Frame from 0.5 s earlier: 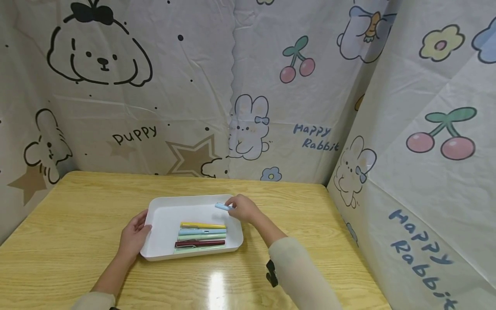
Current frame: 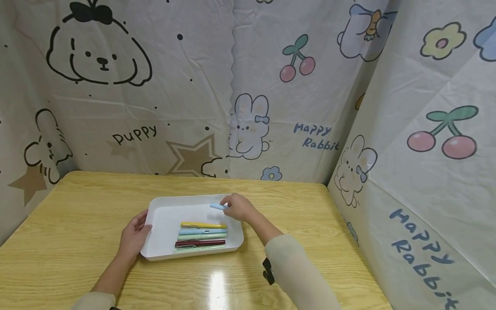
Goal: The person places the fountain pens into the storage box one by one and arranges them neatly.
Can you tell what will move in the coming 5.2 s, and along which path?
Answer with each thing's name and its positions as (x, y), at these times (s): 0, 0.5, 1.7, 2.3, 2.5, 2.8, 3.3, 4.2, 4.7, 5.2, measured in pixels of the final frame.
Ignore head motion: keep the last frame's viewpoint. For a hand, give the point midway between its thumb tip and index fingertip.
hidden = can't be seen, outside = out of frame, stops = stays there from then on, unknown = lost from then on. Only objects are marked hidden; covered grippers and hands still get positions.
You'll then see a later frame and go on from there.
light blue fountain pen: (223, 208) (218, 208) (206, 213) (202, 215) (201, 216) (199, 218) (198, 218) (198, 220) stops
right hand: (223, 207) (218, 207) (206, 211) (203, 213) (201, 214) (198, 216) stops

